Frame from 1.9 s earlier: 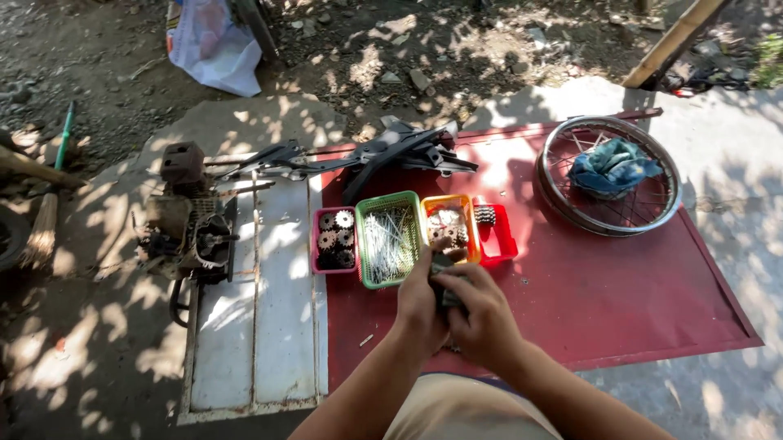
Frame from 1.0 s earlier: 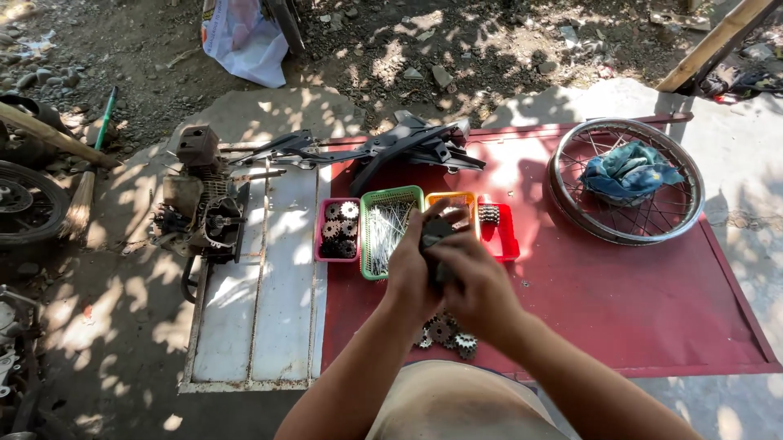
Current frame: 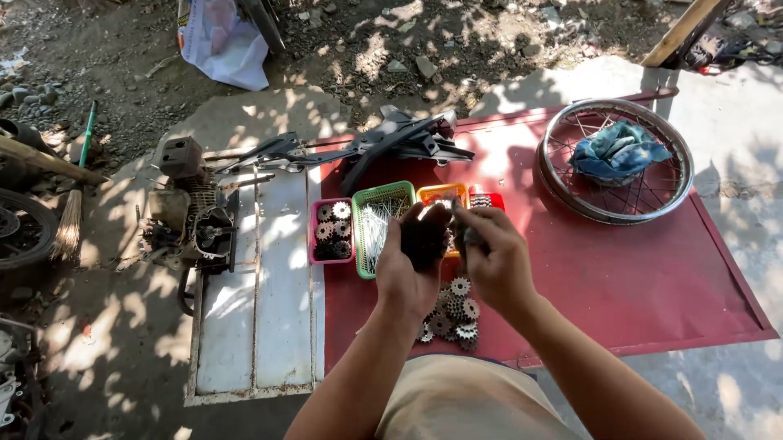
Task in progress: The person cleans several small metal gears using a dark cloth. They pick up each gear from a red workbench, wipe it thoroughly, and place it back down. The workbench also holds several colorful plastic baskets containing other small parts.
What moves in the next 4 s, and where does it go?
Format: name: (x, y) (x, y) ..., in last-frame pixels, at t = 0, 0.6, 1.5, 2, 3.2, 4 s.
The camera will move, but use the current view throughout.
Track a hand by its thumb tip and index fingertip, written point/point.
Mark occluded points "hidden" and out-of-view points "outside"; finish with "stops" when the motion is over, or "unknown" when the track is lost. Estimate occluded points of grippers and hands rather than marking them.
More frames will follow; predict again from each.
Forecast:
dark green cloth: (464, 235) (409, 265) (466, 261) (502, 215) (476, 219) (462, 333)
small metal gear: (423, 241) (401, 248) (452, 253) hidden hidden hidden
left hand: (389, 221)/(419, 204) (378, 231)/(409, 222) (440, 227)/(455, 231) (490, 207)/(487, 211) (448, 273)/(453, 271) (431, 291)/(425, 294)
right hand: (467, 240)/(453, 212) (424, 286)/(396, 260) (456, 263)/(462, 252) (500, 212)/(504, 222) (487, 211)/(483, 203) (452, 311)/(461, 317)

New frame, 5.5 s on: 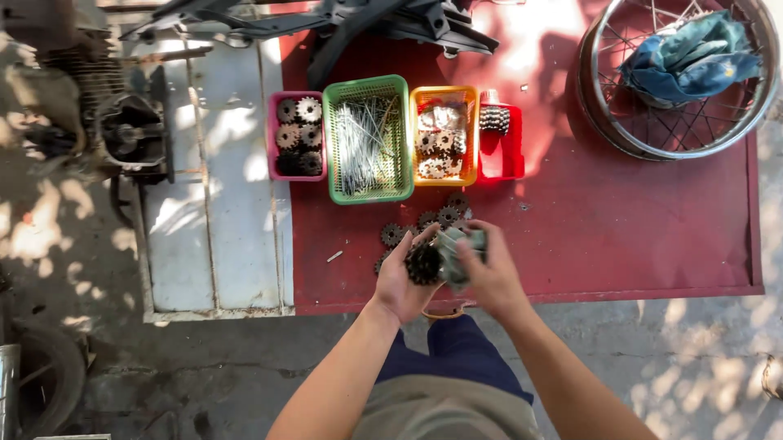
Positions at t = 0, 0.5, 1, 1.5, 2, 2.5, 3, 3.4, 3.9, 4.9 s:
dark green cloth: (459, 254) (459, 359) (507, 429) (537, 416) (562, 392) (508, 401) outside outside outside outside
small metal gear: (423, 263) (448, 322) (488, 374) (520, 386) (459, 378) (476, 413) outside outside outside outside
left hand: (410, 233)/(436, 227) (419, 307)/(462, 270) (441, 364)/(516, 315) (518, 367)/(547, 342) (445, 385)/(470, 348) (491, 439)/(487, 378) outside outside outside outside
right hand: (458, 246)/(467, 225) (464, 380)/(450, 353) outside/(508, 429) (532, 419)/(530, 391) (549, 393)/(535, 365) (513, 394)/(494, 365) outside outside outside (525, 438)/(518, 416)

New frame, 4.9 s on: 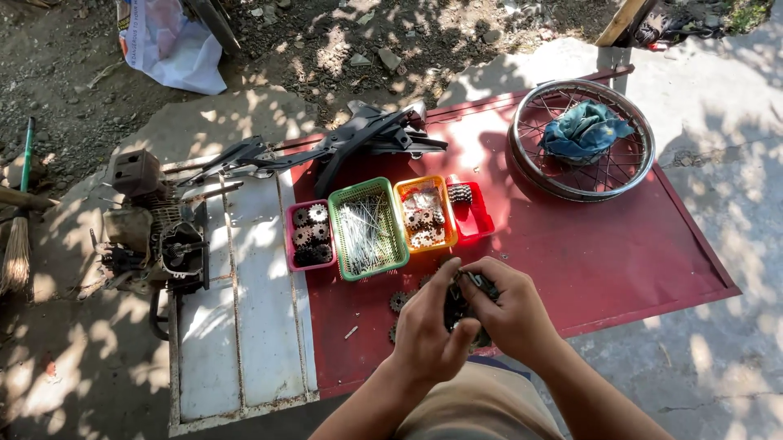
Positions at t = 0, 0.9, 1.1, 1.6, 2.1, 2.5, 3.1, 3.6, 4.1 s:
dark green cloth: (475, 293) (371, 289) (353, 320) (379, 338) (372, 298) (382, 273) (428, 260) (414, 252) (413, 277)
small metal gear: (455, 306) (365, 301) (339, 308) (352, 325) (372, 308) (377, 284) (412, 259) (401, 260) hidden
left hand: (476, 320)/(456, 263) (334, 293)/(360, 277) (321, 306)/(341, 293) (348, 316)/(336, 304) (339, 299)/(354, 285) (352, 273)/(367, 262) (393, 235)/(408, 243) (385, 235)/(407, 234) (396, 233)/(414, 228)
right hand: (465, 288)/(459, 279) (385, 302)/(350, 277) (372, 331)/(329, 314) (394, 353)/(359, 346) (381, 296)/(353, 296) (399, 277)/(370, 262) (426, 263)/(413, 249) (422, 260)/(409, 236) (411, 279)/(400, 265)

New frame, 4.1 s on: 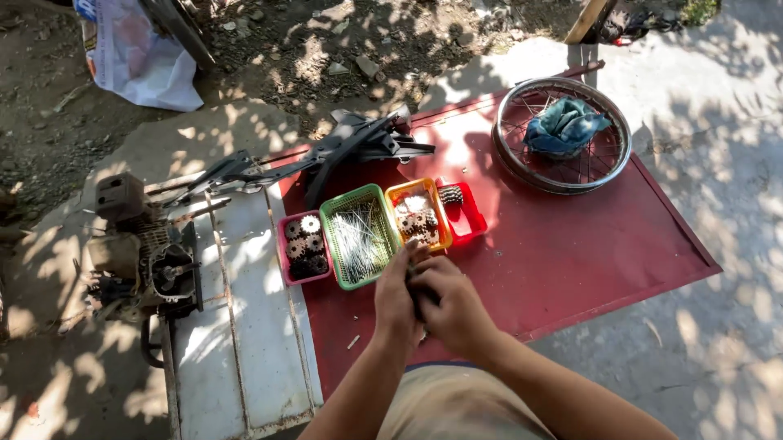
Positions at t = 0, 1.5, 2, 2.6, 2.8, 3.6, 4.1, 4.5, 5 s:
dark green cloth: (420, 293) (429, 297) (443, 295) (447, 295) (463, 298) (480, 317) (471, 299) (454, 277) (473, 269)
small metal gear: hidden (416, 286) (427, 290) (442, 295) hidden hidden hidden hidden (444, 264)
left hand: (400, 250)/(416, 245) (400, 246)/(424, 224) (418, 242)/(425, 218) (431, 250)/(430, 216) (433, 248)/(434, 214) (521, 322)/(484, 241) (430, 272)/(442, 229) (470, 274)/(449, 235) (456, 254)/(453, 231)
right hand: (418, 295)/(406, 283) (430, 293)/(414, 279) (438, 296)/(423, 268) (451, 284)/(442, 269) (448, 291)/(438, 274) (442, 291)/(441, 297) (448, 293)/(438, 274) (463, 265)/(451, 256) (473, 272)/(464, 261)

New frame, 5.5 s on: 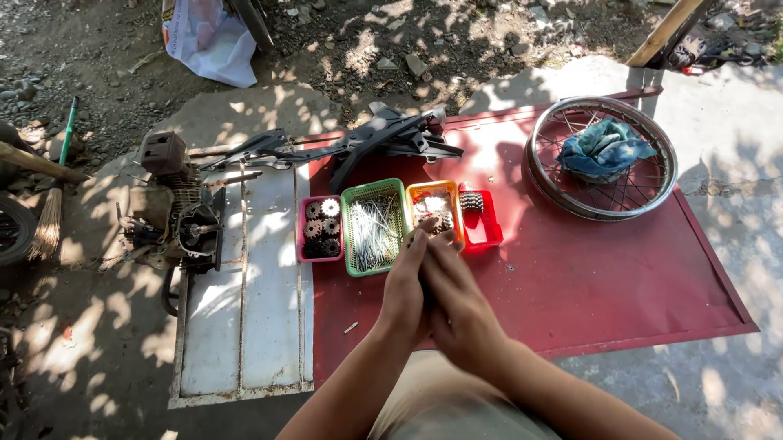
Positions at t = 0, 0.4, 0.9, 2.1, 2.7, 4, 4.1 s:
dark green cloth: (427, 284) (423, 284) (423, 270) (437, 261) (439, 266) (423, 277) (460, 266)
small metal gear: hidden hidden hidden (429, 269) (435, 271) (412, 258) (414, 264)
left hand: (419, 237)/(437, 221) (416, 246)/(436, 246) (402, 256)/(417, 250) (418, 248)/(438, 249) (430, 236)/(459, 245) (394, 230)/(422, 226) (400, 236)/(420, 235)
right hand: (432, 299)/(421, 250) (430, 294)/(416, 263) (426, 279)/(412, 261) (440, 268)/(434, 246) (442, 277)/(430, 249) (439, 286)/(416, 269) (461, 277)/(446, 259)

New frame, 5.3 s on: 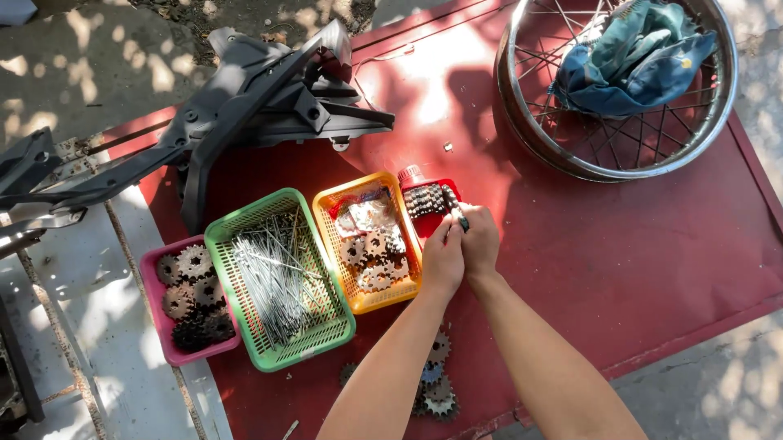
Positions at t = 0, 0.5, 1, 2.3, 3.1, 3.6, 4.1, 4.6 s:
dark green cloth: (461, 221) (457, 218) (471, 288) (451, 353) (451, 358) (433, 383) outside outside
small metal gear: hidden hidden hidden hidden (393, 350) (379, 380) outside outside
left hand: (460, 226)/(456, 218) (440, 216)/(451, 215) (416, 231)/(432, 233) (403, 344)/(394, 329) (403, 363)/(392, 328) (390, 405)/(373, 361) (339, 428)/(378, 427) outside
right hand: (452, 218)/(458, 213) (448, 224)/(458, 197) (465, 277)/(465, 270) (450, 340)/(460, 337) (442, 352)/(457, 343) (425, 376)/(422, 363) outside outside

